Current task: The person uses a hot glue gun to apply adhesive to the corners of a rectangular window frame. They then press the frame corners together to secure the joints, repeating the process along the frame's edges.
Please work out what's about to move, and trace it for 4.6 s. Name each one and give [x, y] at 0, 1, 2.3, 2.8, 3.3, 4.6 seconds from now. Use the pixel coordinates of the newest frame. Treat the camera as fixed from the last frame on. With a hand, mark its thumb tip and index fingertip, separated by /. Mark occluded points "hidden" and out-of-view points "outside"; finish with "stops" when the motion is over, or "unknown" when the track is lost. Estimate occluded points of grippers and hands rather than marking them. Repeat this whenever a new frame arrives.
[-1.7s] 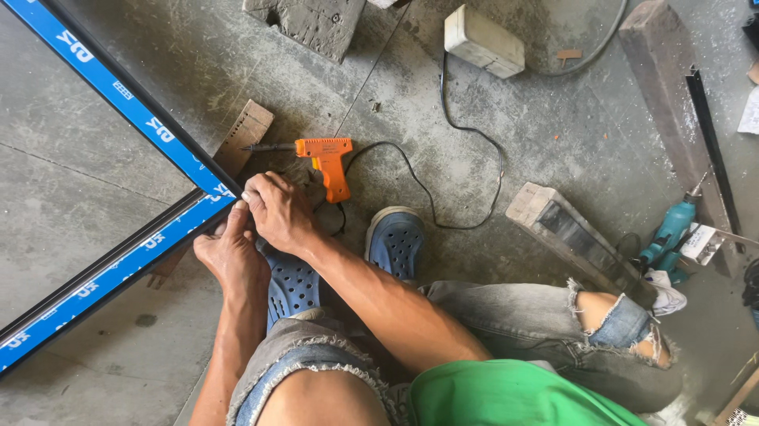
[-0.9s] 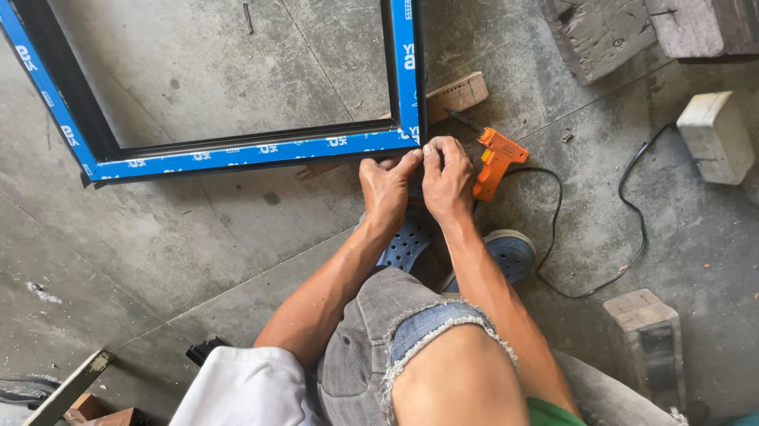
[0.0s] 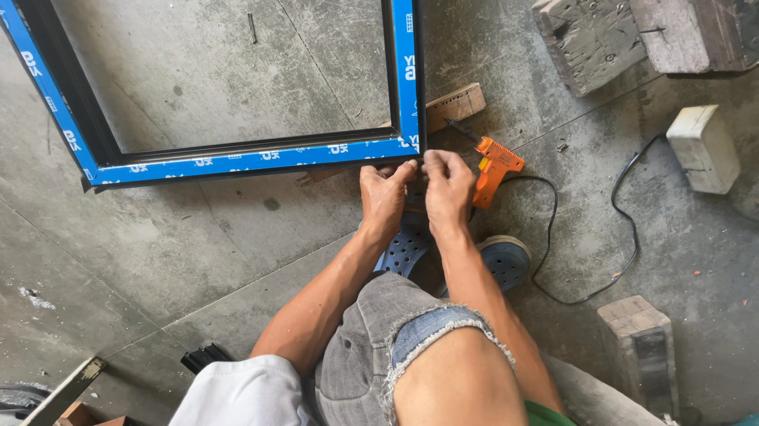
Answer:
orange glue gun: [497, 162] [500, 221] [480, 219] stops
right hand: [429, 152]/[425, 155] [482, 224]/[524, 220] [465, 224]/[502, 215] stops

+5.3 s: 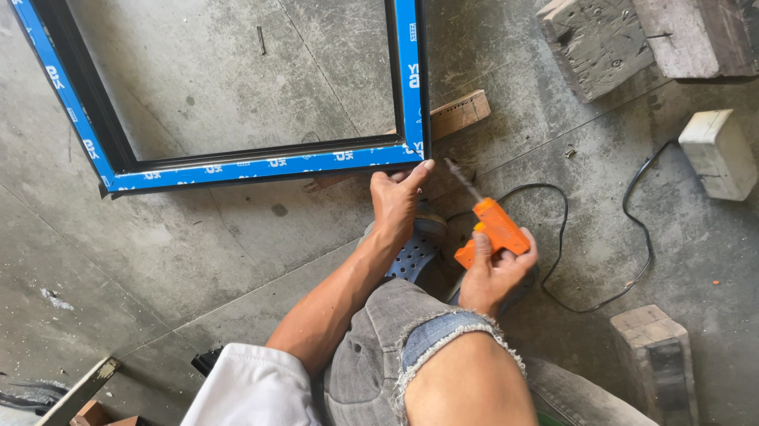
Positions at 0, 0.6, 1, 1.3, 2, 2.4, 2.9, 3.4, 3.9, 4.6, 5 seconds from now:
left hand: [433, 167]/[419, 173] [434, 163]/[413, 172] [436, 162]/[418, 171] [442, 169]/[429, 170] [427, 178]/[428, 168] [424, 182]/[427, 170] [421, 184]/[417, 168] [421, 184]/[417, 168] [420, 186]/[417, 169] [422, 181]/[418, 167] [431, 164]/[413, 174]
right hand: [480, 232]/[523, 230] [495, 232]/[539, 233] [494, 232]/[538, 231] [490, 232]/[536, 229] [470, 230]/[515, 223] [470, 230]/[515, 222] [471, 230]/[514, 223] [471, 229]/[515, 222] [472, 230]/[515, 223] [473, 231]/[515, 224] [488, 231]/[529, 228]

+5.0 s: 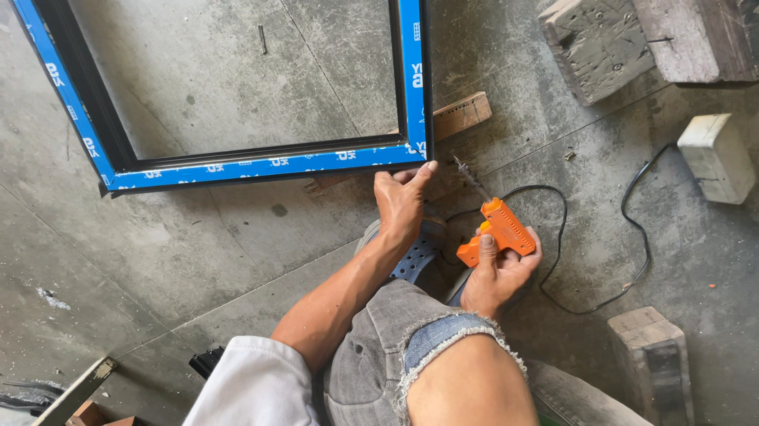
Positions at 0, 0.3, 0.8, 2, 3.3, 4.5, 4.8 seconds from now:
orange glue gun: [503, 230] [504, 228] [508, 228] [507, 226] [701, 138] [617, 79] [640, 106]
left hand: [432, 165]/[413, 176] [433, 166]/[414, 173] [430, 169]/[418, 174] [433, 166]/[431, 168] outside/[682, 122] [639, 47]/[641, 89] [675, 53]/[653, 83]
right hand: [488, 233]/[529, 230] [489, 232]/[531, 230] [492, 233]/[533, 230] [489, 229]/[527, 226] outside outside outside

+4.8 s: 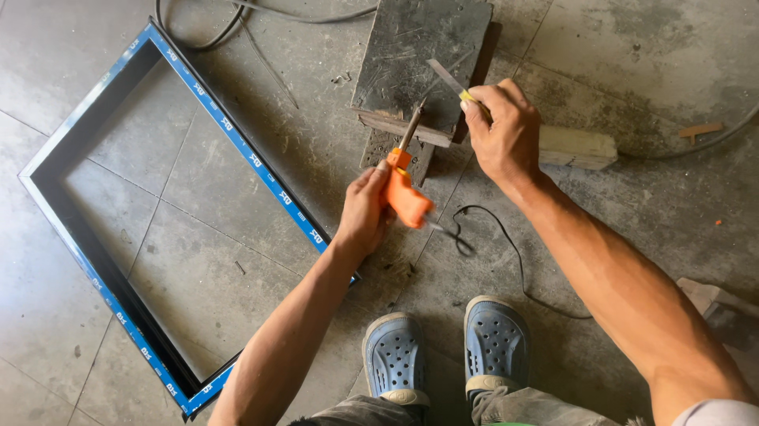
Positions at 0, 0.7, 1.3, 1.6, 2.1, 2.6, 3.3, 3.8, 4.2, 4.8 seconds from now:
orange glue gun: [402, 189] [389, 176] [393, 183] [392, 185] [399, 178] [398, 184] [398, 186] [389, 181] [423, 203] [411, 204]
metal blade with yellow tape: [465, 95] [472, 108] [467, 116] [486, 102] [464, 109] [457, 118] [484, 86] [464, 84] stops
left hand: [386, 162]/[400, 175] [386, 189]/[401, 167] [405, 197]/[418, 168] [404, 201]/[415, 167] [407, 197]/[393, 160] [396, 179]/[389, 179] [389, 180]/[400, 181] [373, 180]/[382, 182] [326, 227]/[366, 224] [419, 345]/[423, 355]
right hand: [469, 102]/[469, 98] [478, 116]/[478, 116] [469, 118]/[470, 116] [489, 105]/[489, 107] [470, 119]/[471, 116] [458, 125]/[458, 123] [490, 93]/[491, 96] [403, 225]/[410, 157] [430, 226]/[443, 192] [440, 218]/[419, 206]

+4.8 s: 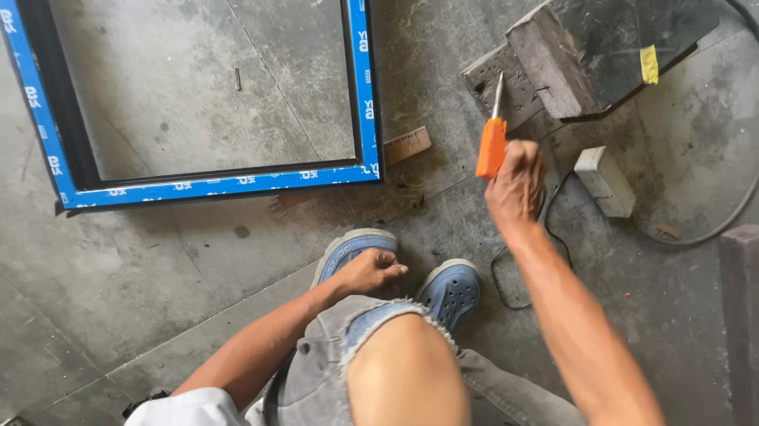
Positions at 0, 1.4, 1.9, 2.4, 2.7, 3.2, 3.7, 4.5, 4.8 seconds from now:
orange glue gun: [492, 144] [437, 236] [434, 234] stops
left hand: [406, 272]/[399, 281] [377, 188]/[369, 190] stops
right hand: [502, 175]/[507, 152] [428, 243]/[446, 239] [425, 240]/[443, 236] stops

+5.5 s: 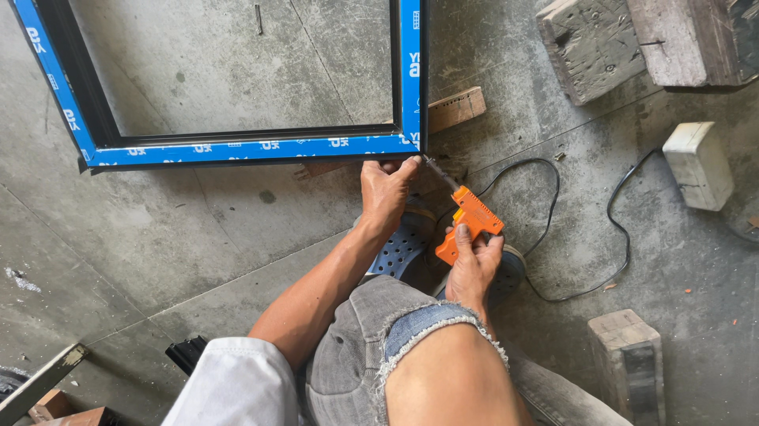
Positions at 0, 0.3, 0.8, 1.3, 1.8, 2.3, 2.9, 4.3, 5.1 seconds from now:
left hand: [416, 162]/[410, 166] [415, 163]/[406, 168] [423, 160]/[415, 171] [450, 117]/[439, 132] [440, 133]/[438, 133] [440, 131]/[430, 139] [421, 178]/[404, 171] [422, 157]/[402, 164] [413, 162]/[387, 164]

